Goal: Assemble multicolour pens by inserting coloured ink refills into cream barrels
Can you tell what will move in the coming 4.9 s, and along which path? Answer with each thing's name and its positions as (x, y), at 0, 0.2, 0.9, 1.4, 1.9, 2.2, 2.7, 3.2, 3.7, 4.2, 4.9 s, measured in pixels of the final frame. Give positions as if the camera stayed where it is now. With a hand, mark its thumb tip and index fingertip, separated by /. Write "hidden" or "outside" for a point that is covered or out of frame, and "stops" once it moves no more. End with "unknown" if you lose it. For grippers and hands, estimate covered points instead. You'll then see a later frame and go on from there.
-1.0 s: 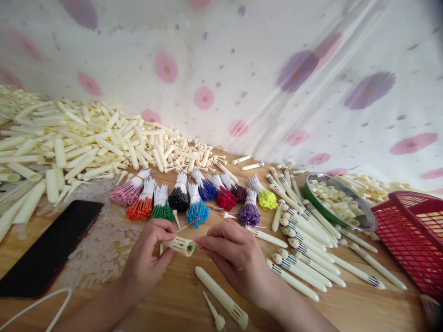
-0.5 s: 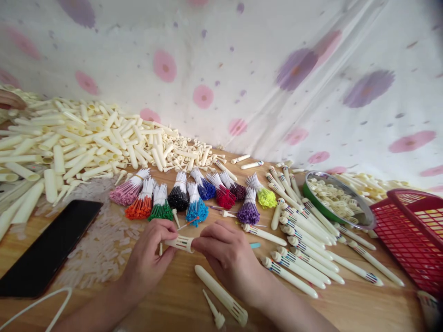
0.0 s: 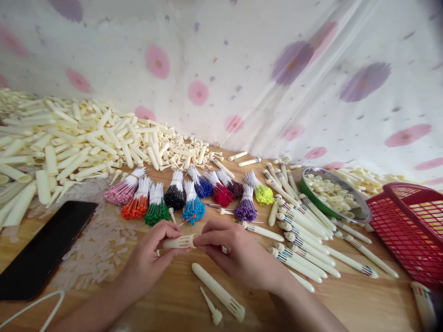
cream slotted pen barrel: (176, 243) (176, 241) (168, 225) (172, 233) (174, 246) (178, 247) (181, 248) (184, 251) (180, 248) (182, 257) (179, 260)
teal tweezers: (249, 243) (249, 243) (249, 243) (235, 242) (204, 249) (206, 252) (205, 253) (209, 248) (209, 245) (208, 260) (214, 258)
left hand: (179, 245)/(179, 243) (181, 244)/(181, 241) (176, 229)/(173, 227) (176, 237)/(178, 231) (181, 248)/(177, 242) (180, 251)/(178, 244) (181, 253)/(183, 245) (185, 256)/(194, 244) (184, 255)/(191, 241) (184, 265)/(192, 251) (185, 267)/(188, 257)
right hand: (205, 247)/(190, 250) (203, 245)/(191, 243) (217, 225)/(221, 232) (239, 237)/(236, 243) (214, 250)/(209, 250) (215, 250)/(215, 257) (214, 251)/(221, 265) (214, 246)/(216, 253) (216, 245)/(217, 251) (218, 257)/(220, 264) (222, 260)/(220, 260)

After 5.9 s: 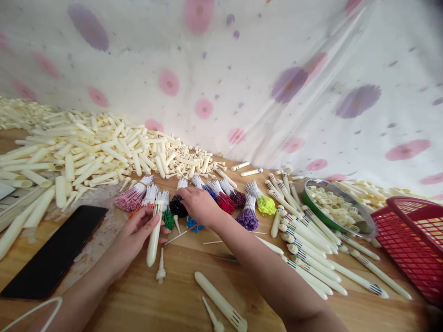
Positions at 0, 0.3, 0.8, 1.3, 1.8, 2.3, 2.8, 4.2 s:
cream slotted pen barrel: (155, 233) (155, 234) (164, 231) (180, 237) (181, 239) stops
black ink refill: hidden hidden (176, 218) (216, 213) (208, 219) (210, 219) (210, 220) (201, 226)
left hand: (166, 214)/(160, 216) (163, 212)/(159, 218) (169, 215)/(169, 216) (180, 241)/(185, 230) (181, 244)/(188, 231) (182, 245)/(194, 236) stops
right hand: (183, 200)/(178, 198) (179, 204)/(180, 206) (185, 223)/(177, 223) (240, 205)/(244, 200) (220, 214)/(223, 208) (224, 207)/(227, 206) (221, 210)/(224, 208) (203, 225)/(204, 224)

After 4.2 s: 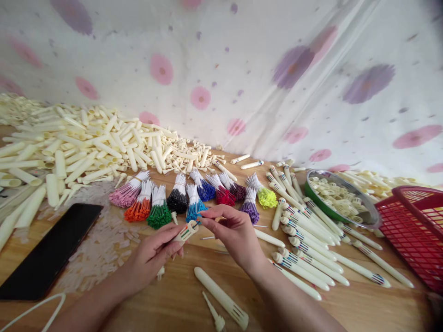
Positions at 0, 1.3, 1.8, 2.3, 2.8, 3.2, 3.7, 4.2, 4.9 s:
cream slotted pen barrel: (181, 236) (179, 238) (178, 244) (179, 243) (184, 247) (184, 251) (185, 255) (190, 259) (182, 249)
teal tweezers: hidden hidden hidden (232, 245) (213, 244) (212, 252) (215, 258) (212, 256) (195, 265)
black ink refill: (199, 222) (194, 230) (190, 246) (190, 245) hidden hidden hidden hidden hidden
left hand: (180, 241)/(194, 229) (178, 245)/(190, 230) (177, 248)/(187, 235) (178, 247)/(184, 237) (179, 251)/(192, 238) (176, 254)/(188, 244) (178, 257)/(193, 247) (185, 261)/(202, 250) (180, 253)/(189, 246)
right hand: (200, 222)/(201, 220) (196, 233)/(191, 236) (207, 236)/(199, 242) (234, 245)/(234, 247) (220, 244)/(220, 248) (220, 250)/(220, 259) (224, 253)/(229, 269) (221, 255)/(225, 267) (206, 268)/(201, 264)

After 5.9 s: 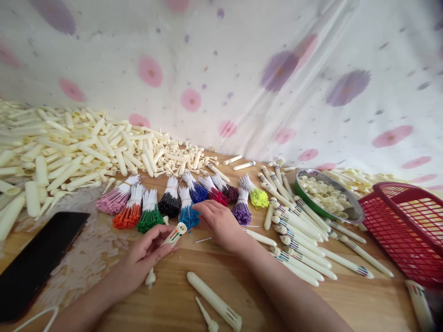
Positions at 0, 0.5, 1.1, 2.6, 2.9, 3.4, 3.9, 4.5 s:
cream slotted pen barrel: (172, 238) (163, 236) (169, 242) (175, 265) (175, 258) (176, 255) (171, 256) (169, 276)
teal tweezers: (211, 263) (222, 259) (222, 259) hidden hidden hidden hidden (220, 256)
light blue ink refill: hidden hidden (187, 219) (188, 270) (187, 258) (188, 247) (178, 261) hidden
left hand: (173, 242)/(176, 234) (170, 233)/(170, 228) (177, 233)/(177, 227) (175, 267)/(176, 261) (174, 266)/(178, 254) (179, 263)/(183, 250) (172, 262)/(174, 252) (173, 261)/(183, 281)
right hand: (199, 216)/(191, 213) (190, 227)/(184, 224) (190, 224)/(185, 221) (206, 290)/(186, 293) (201, 262)/(186, 258) (193, 248)/(186, 248) (224, 252)/(224, 245) (222, 254)/(221, 251)

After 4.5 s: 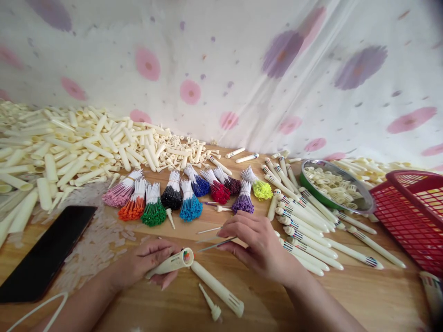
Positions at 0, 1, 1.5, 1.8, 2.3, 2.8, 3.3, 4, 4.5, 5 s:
cream slotted pen barrel: (171, 264) (172, 278) (174, 280) (174, 277) (185, 262) (177, 252) (176, 251) (176, 249) (157, 222) (159, 226)
teal tweezers: (219, 244) (206, 265) (207, 269) (211, 266) (211, 256) (221, 242) (200, 264) (215, 243) (228, 236) (233, 244)
left hand: (174, 249)/(185, 269) (181, 260)/(185, 283) (181, 262)/(180, 284) (181, 262)/(186, 281) (186, 267)/(188, 268) (178, 262)/(181, 251) (178, 259)/(181, 249) (176, 254)/(176, 246) (165, 227)/(158, 221) (168, 224)/(166, 223)
right hand: (221, 243)/(221, 240) (217, 263)/(219, 269) (218, 269)/(222, 276) (224, 260)/(225, 273) (219, 251)/(221, 262) (226, 238)/(228, 240) (205, 275)/(197, 259) (215, 250)/(214, 243) (225, 235)/(227, 232) (194, 192)/(201, 188)

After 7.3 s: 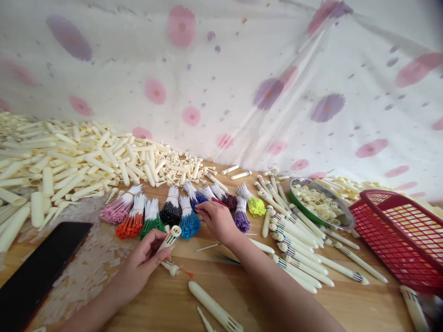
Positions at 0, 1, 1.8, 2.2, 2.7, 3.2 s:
cream slotted pen barrel: (166, 243) (176, 264) (177, 270) (175, 271) (176, 272) (174, 283)
dark blue ink refill: (196, 208) (209, 270) (191, 267) (189, 268) (191, 261) hidden
left hand: (173, 246)/(169, 246) (174, 267)/(176, 261) (178, 275)/(180, 267) (182, 279)/(181, 273) (182, 271)/(187, 272) (187, 278)/(188, 284)
right hand: (198, 210)/(194, 209) (228, 292)/(223, 304) (197, 271)/(190, 272) (194, 271)/(192, 276) (197, 261)/(190, 265) (197, 271)/(196, 279)

